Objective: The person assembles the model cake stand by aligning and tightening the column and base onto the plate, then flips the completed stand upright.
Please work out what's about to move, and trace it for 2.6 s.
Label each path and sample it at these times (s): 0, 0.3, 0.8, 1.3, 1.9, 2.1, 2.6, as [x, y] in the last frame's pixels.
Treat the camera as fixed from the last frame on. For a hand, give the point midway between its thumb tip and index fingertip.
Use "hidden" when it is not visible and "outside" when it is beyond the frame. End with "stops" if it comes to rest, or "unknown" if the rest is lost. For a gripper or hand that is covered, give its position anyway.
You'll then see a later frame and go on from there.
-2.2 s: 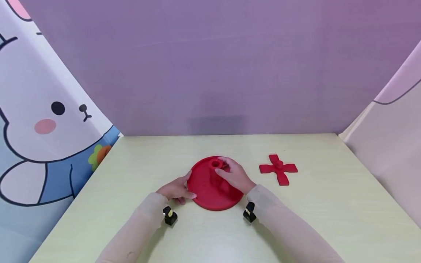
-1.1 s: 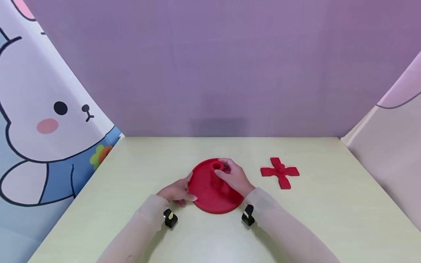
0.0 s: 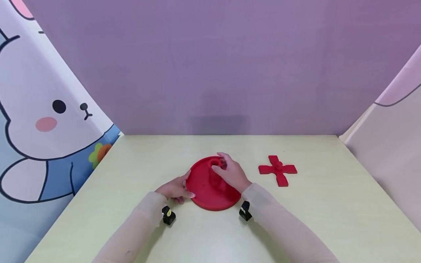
right hand: [213, 161] [212, 163] [211, 165] [220, 166] [274, 166] [283, 166] [286, 168]

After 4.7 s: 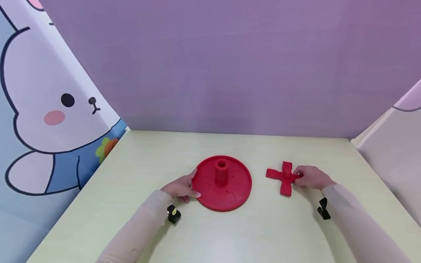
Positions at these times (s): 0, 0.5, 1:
red cross-shaped base: [287, 176] [285, 180] [277, 185]

